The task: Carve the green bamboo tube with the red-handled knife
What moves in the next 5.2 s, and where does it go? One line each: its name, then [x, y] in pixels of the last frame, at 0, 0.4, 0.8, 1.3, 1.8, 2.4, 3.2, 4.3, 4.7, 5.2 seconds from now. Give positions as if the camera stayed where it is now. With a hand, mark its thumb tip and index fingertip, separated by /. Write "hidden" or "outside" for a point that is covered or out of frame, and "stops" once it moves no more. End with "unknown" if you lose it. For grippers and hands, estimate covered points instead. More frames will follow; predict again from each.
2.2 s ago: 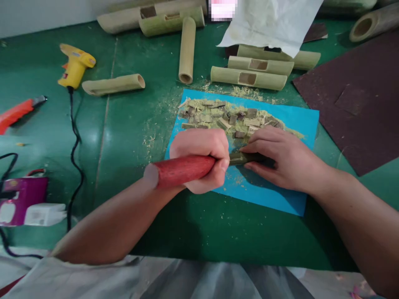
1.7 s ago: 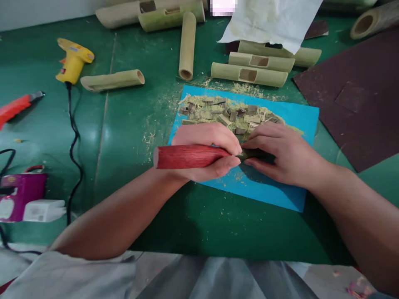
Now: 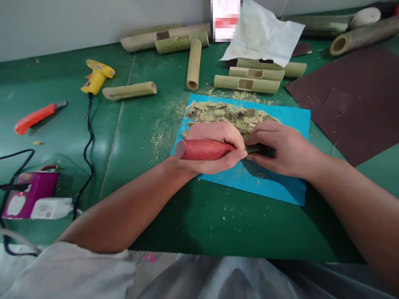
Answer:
red-handled carving knife: [207, 150] [198, 130] [197, 116] [159, 87] [148, 91] [200, 144] [205, 148] [256, 149] [274, 138] [276, 139]
thin dark green bamboo tube: [251, 149] [241, 151] [239, 151] [237, 151] [236, 151] [242, 151] [247, 150] [239, 158] [235, 163] [235, 163]
left hand: [250, 156]/[242, 156] [241, 132]/[234, 139] [237, 113]/[230, 125] [215, 67]/[209, 95] [204, 56]/[215, 98] [242, 146]/[238, 152] [244, 156]/[239, 156] [275, 173]/[270, 123] [192, 216]/[154, 180] [175, 139]/[156, 117]
right hand: [248, 155]/[245, 153] [249, 155]/[246, 151] [249, 155]/[244, 151] [248, 156]/[244, 151] [247, 156]/[244, 150] [248, 157]/[243, 152] [246, 154]/[239, 147] [264, 147]/[255, 131] [258, 147]/[257, 129] [261, 147]/[259, 128]

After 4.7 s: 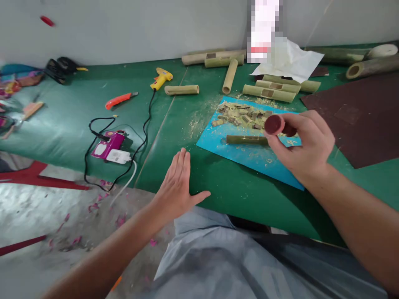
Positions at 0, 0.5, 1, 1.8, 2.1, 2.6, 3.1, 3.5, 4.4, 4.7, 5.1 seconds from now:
red-handled carving knife: [280, 126] [282, 128] [278, 127] [276, 126] [271, 124] [274, 122] [277, 124] [275, 123] [283, 121] [282, 121] [279, 122]
left hand: [206, 187]/[187, 149] [204, 128]/[193, 110] [198, 110]/[188, 104] [217, 95]/[215, 88] [233, 105]/[225, 74] [262, 208]/[271, 157] [209, 190]/[217, 161] [219, 171]/[224, 135] [288, 241]/[298, 198] [242, 210]/[252, 176] [187, 152]/[184, 130]
right hand: [268, 131]/[268, 119] [269, 132]/[270, 120] [270, 130]/[271, 120] [268, 131]/[272, 120] [268, 131]/[269, 121] [269, 130]/[273, 117] [268, 130]/[272, 119] [268, 131]/[272, 120] [271, 128]/[277, 120] [272, 128]/[276, 119] [270, 131]/[273, 120]

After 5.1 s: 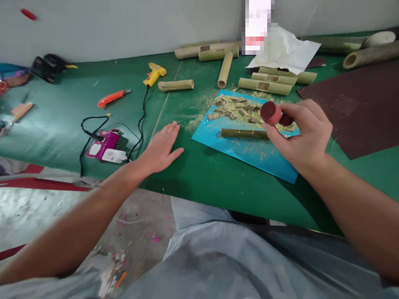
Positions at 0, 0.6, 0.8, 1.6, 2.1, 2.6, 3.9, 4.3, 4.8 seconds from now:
red-handled carving knife: [275, 115] [268, 116] [265, 118] [231, 116] [225, 131] [217, 148] [217, 145] [208, 145] [217, 147]
thin dark green bamboo tube: [246, 134] [246, 134] [246, 134] [246, 134] [250, 135] [249, 141] [249, 142] [243, 143] [249, 142]
left hand: [184, 148]/[180, 127] [175, 41]/[200, 58] [213, 66]/[208, 59] [232, 123]/[240, 108] [229, 140]/[238, 130] [244, 153]/[244, 147] [245, 144]/[241, 148] [236, 140]/[231, 146] [251, 148]/[244, 146]
right hand: [266, 123]/[269, 112] [263, 123]/[266, 114] [261, 124]/[265, 113] [250, 134]/[255, 115] [252, 139]/[252, 136] [250, 144]/[245, 143] stops

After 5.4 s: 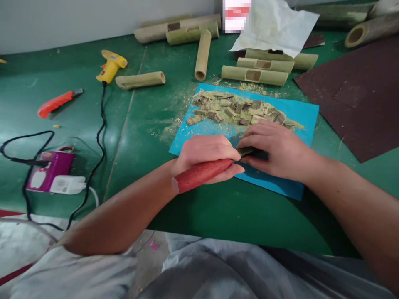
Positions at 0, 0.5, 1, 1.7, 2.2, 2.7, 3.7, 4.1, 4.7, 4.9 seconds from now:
red-handled carving knife: [203, 174] [203, 178] [192, 172] [201, 176] [190, 172] [193, 175] [197, 163] [205, 173] [214, 192] [214, 196]
left hand: [245, 168]/[240, 163] [239, 164]/[235, 171] [236, 162]/[233, 167] [234, 162]/[228, 170] [227, 160]/[226, 168] [231, 158]/[221, 169] [234, 158]/[229, 159] [242, 163]/[235, 165] [245, 169]/[230, 173] [244, 172]/[228, 175]

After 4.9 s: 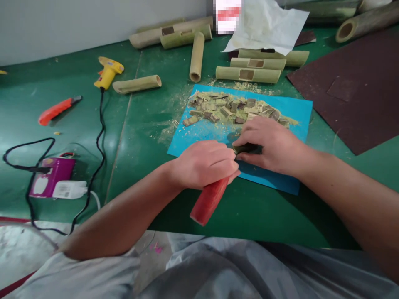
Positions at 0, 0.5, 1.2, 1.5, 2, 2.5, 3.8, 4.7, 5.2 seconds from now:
red-handled carving knife: [212, 194] [226, 201] [187, 161] [189, 164] [191, 175] [225, 207] [248, 205] [222, 150] [225, 152]
thin dark green bamboo tube: [240, 149] [237, 149] [233, 151] [233, 152] [234, 151] [233, 150] [225, 154] [246, 149] [247, 149]
left hand: [240, 169]/[224, 173] [242, 166]/[229, 176] [224, 153]/[223, 160] [227, 153]/[224, 164] [230, 160]/[226, 164] [242, 173]/[225, 182] [238, 169]/[236, 171] [232, 154]/[226, 146] [229, 153]/[226, 151]

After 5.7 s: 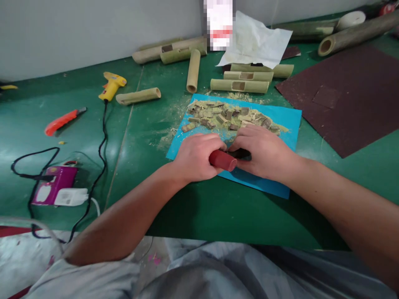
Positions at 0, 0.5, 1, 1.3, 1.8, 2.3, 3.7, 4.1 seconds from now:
red-handled carving knife: [222, 160] [220, 158] [189, 206] [209, 205] [224, 206] [233, 203] [225, 196] [215, 197]
thin dark green bamboo tube: [238, 154] [239, 153] [223, 157] [222, 156] [223, 157] [220, 156] [220, 154] [221, 149]
left hand: [229, 157]/[221, 156] [230, 158]/[223, 156] [228, 215]/[216, 171] [240, 209]/[229, 181] [242, 183]/[234, 181] [248, 188]/[235, 183] [227, 198]/[237, 188] [227, 202]/[237, 186]
right hand: [231, 159]/[232, 157] [229, 160]/[231, 156] [231, 159]/[232, 156] [230, 160]/[232, 156] [231, 158]/[233, 158] [231, 156]/[231, 156] [230, 156]/[232, 154] [235, 152]/[240, 150]

